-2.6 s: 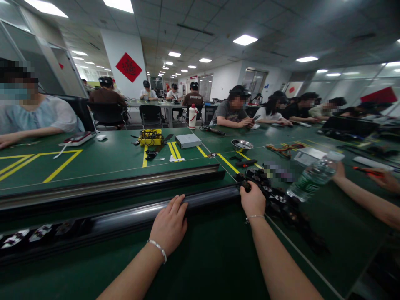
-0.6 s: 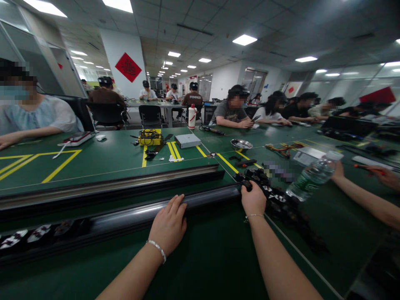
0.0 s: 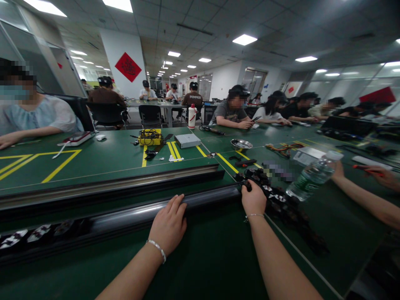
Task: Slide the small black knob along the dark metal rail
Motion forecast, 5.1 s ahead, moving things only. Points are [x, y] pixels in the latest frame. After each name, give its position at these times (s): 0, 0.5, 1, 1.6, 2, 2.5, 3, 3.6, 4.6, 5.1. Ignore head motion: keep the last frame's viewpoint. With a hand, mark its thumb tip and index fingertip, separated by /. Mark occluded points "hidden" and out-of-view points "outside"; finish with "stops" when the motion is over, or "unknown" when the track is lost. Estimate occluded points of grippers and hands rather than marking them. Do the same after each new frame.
black slider knob with shiny patterned top: [79, 226] [79, 226] [79, 226] [79, 226] [79, 226] [79, 226] [79, 226] hidden [71, 225] [73, 225]
left hand: [183, 217]/[188, 205] [183, 217]/[188, 205] [182, 217]/[187, 205] [182, 217]/[187, 205] [182, 217]/[187, 205] [183, 218]/[187, 204] [160, 228]/[163, 206] [94, 247]/[88, 223] [97, 244]/[89, 221] [97, 243]/[90, 222]
right hand: [245, 186]/[248, 180] [246, 186]/[249, 180] [247, 186]/[249, 180] [250, 187]/[251, 179] [253, 187]/[251, 181] [241, 186]/[240, 185] [236, 187]/[244, 173] [111, 233]/[117, 209] [122, 233]/[121, 215] [122, 235]/[120, 216]

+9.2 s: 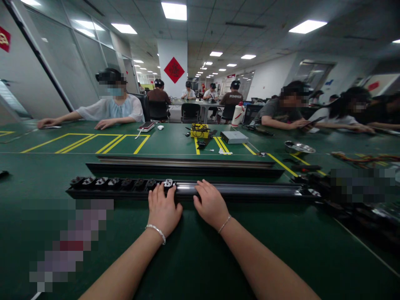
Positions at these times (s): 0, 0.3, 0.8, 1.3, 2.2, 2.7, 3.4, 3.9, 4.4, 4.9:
right hand: [196, 196]/[194, 187] [203, 189]/[201, 182] [202, 190]/[201, 182] [203, 190]/[201, 182] [203, 190]/[200, 185] [203, 190]/[201, 191] stops

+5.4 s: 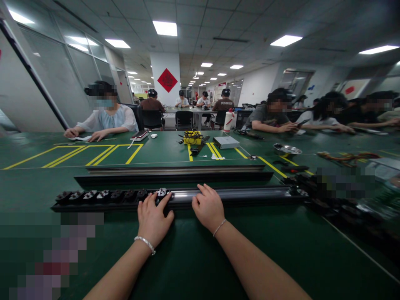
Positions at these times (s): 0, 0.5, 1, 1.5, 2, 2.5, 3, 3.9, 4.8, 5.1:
right hand: [195, 197]/[194, 199] [195, 198]/[194, 199] [195, 198]/[194, 199] [193, 198]/[193, 197] [193, 198]/[193, 197] [193, 198]/[193, 198] [189, 203]/[191, 200] stops

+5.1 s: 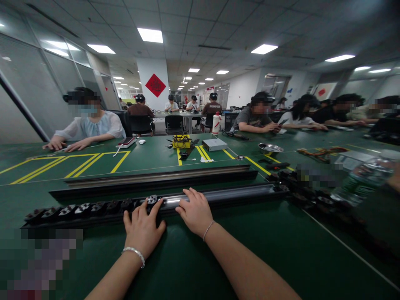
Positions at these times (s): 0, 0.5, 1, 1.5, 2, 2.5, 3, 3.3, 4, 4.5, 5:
left hand: [159, 219]/[160, 200] [159, 217]/[160, 200] [158, 216]/[158, 199] [159, 217]/[159, 199] [160, 217]/[162, 199] [160, 218]/[164, 199] [159, 218]/[163, 200] [161, 213]/[147, 196] [160, 214]/[152, 199] stops

